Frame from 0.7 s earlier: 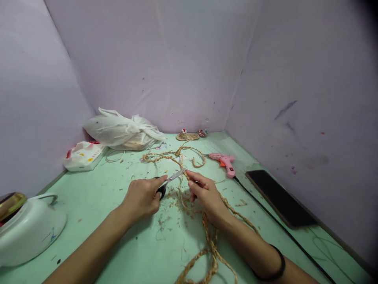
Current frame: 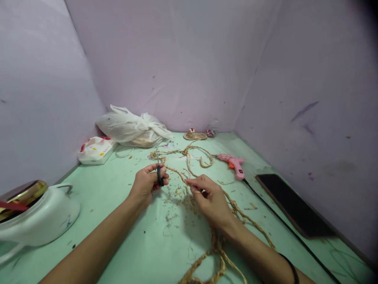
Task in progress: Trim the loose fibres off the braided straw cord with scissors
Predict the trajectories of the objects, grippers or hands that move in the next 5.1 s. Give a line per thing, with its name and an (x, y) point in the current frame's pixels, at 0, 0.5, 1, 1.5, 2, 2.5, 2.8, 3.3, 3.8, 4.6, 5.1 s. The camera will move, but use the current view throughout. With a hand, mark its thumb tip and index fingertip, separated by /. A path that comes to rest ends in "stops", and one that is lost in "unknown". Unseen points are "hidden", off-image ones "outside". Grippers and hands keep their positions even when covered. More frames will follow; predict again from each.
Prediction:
black-handled scissors: (159, 170) (158, 165) (176, 156) (180, 169) (184, 177) (183, 177) (179, 169) (182, 174) (183, 178) (169, 162) (166, 161)
braided straw cord: (190, 188) (180, 196) (194, 202) (208, 200) (213, 203) (215, 202) (216, 202) (212, 202) (210, 202) (207, 202) (189, 192)
left hand: (168, 167)/(163, 166) (166, 171)/(163, 161) (183, 164)/(180, 154) (173, 180)/(181, 171) (172, 188)/(184, 173) (167, 184)/(184, 177) (170, 178)/(181, 172) (173, 185)/(184, 170) (174, 188)/(185, 181) (180, 166)/(175, 161) (178, 167)/(171, 158)
right hand: (192, 187)/(183, 181) (183, 196)/(177, 196) (185, 190)/(181, 186) (194, 181)/(191, 175) (196, 181)/(192, 179) (196, 180)/(196, 181) (197, 179)/(195, 175) (197, 182)/(194, 178) (195, 183)/(191, 181) (192, 185)/(186, 174) (182, 195)/(181, 192)

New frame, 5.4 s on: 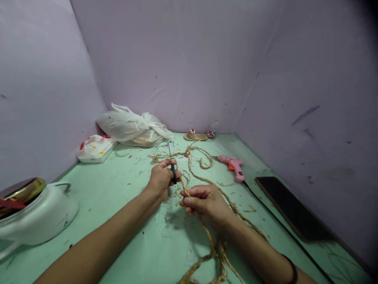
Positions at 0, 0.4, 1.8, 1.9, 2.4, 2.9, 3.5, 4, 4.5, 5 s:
black-handled scissors: (172, 164) (176, 163) (184, 175) (183, 175) (183, 177) (181, 179) (184, 176) (182, 177) (185, 175) (186, 179)
braided straw cord: (189, 196) (195, 201) (214, 200) (214, 200) (215, 203) (216, 206) (216, 209) (217, 205) (214, 206) (212, 204)
left hand: (180, 172)/(175, 162) (188, 173)/(179, 162) (172, 186)/(183, 171) (172, 186)/(183, 170) (172, 187)/(184, 174) (172, 185)/(183, 184) (172, 187)/(183, 171) (170, 183)/(183, 175) (175, 186)/(186, 173) (175, 188)/(188, 172)
right hand: (182, 200)/(181, 198) (192, 183)/(186, 182) (202, 178)/(198, 171) (201, 178)/(198, 172) (199, 179)/(198, 179) (199, 179)/(196, 174) (199, 177)/(196, 176) (199, 176)/(199, 175) (201, 174)/(200, 173) (200, 179)/(204, 181)

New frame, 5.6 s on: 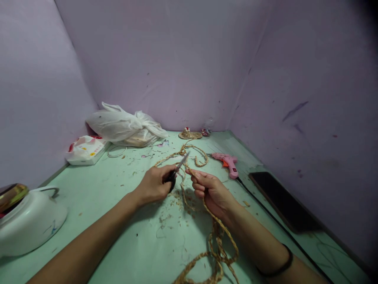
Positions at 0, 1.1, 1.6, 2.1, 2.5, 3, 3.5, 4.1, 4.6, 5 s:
black-handled scissors: (176, 170) (173, 172) (173, 171) (174, 172) (174, 173) (174, 173) (174, 173) (171, 164) (174, 169) (165, 168)
braided straw cord: (204, 202) (212, 201) (212, 205) (212, 207) (211, 211) (211, 212) (211, 213) (210, 213) (206, 203) (195, 210)
left hand: (170, 182)/(177, 176) (159, 180)/(172, 167) (158, 179)/(172, 165) (158, 180)/(171, 168) (159, 181)/(173, 169) (157, 181)/(173, 171) (158, 181)/(174, 168) (162, 174)/(170, 163) (180, 179)/(176, 172) (176, 175)/(169, 167)
right hand: (192, 174)/(190, 172) (200, 168)/(196, 163) (201, 168)/(196, 162) (202, 169)/(195, 163) (203, 173)/(205, 162) (203, 175)/(204, 163) (202, 176)/(202, 164) (202, 175)/(203, 164) (196, 172)/(194, 172) (179, 191)/(177, 193)

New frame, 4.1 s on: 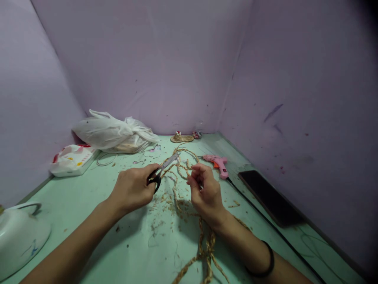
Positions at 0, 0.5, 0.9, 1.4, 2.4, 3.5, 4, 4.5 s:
black-handled scissors: (161, 170) (164, 174) (156, 174) (159, 170) (170, 184) (165, 180) stops
braided straw cord: (200, 216) (197, 207) (185, 214) (181, 208) (195, 204) (200, 208) stops
left hand: (152, 181)/(160, 169) (171, 185)/(167, 177) (166, 180)/(159, 172) (168, 177)/(162, 170) (158, 199)/(173, 185) (156, 191)/(167, 178) stops
right hand: (191, 179)/(192, 168) (186, 176)/(185, 176) (169, 197)/(168, 198) (170, 190)/(167, 194) (181, 181)/(180, 190) (183, 178)/(179, 178) (184, 178)/(180, 174) (184, 177)/(179, 174)

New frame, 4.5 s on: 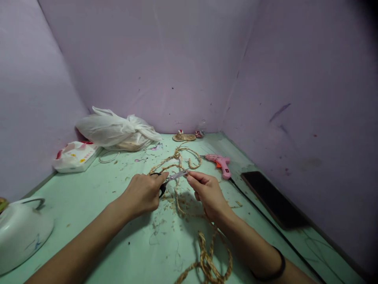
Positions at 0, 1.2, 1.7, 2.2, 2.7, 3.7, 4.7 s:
black-handled scissors: (168, 179) (171, 180) (171, 181) (157, 168) (157, 167) (155, 168) (172, 182)
braided straw cord: (204, 207) (200, 208) (201, 207) (197, 204) (188, 212) (179, 186) (204, 196)
left hand: (156, 190)/(169, 175) (157, 192)/(171, 174) (157, 191)/(171, 183) (167, 177)/(163, 168) (169, 177)/(164, 165) (168, 177)/(162, 167) (156, 191)/(169, 177)
right hand: (186, 177)/(182, 173) (184, 183)/(178, 178) (185, 181)/(182, 179) (186, 180)/(181, 177) (171, 201)/(169, 197) (177, 188)/(176, 186) (192, 175)/(193, 176)

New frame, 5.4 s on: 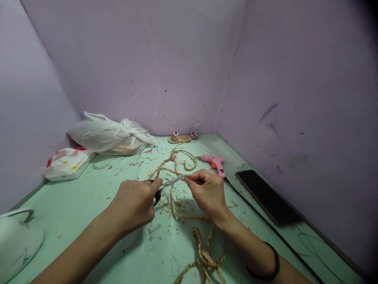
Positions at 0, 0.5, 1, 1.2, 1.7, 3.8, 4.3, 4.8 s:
black-handled scissors: (164, 186) (148, 171) (152, 180) (160, 182) (171, 183) (113, 180) (113, 180) (107, 180)
braided straw cord: (198, 197) (190, 186) (171, 198) (172, 197) (180, 207) (165, 195) (176, 197) (173, 197)
left hand: (146, 198)/(162, 183) (157, 180)/(154, 173) (170, 187)/(163, 175) (173, 193)/(169, 175) (178, 196)/(172, 172) (97, 57)/(110, 53) (152, 144)/(149, 145) (113, 186)/(116, 184)
right hand: (187, 177)/(186, 180) (181, 179)/(186, 181) (164, 198)/(173, 197) (170, 187)/(169, 186) (174, 185)/(174, 180) (164, 200)/(158, 194) (171, 198)/(168, 188) (168, 200)/(165, 190)

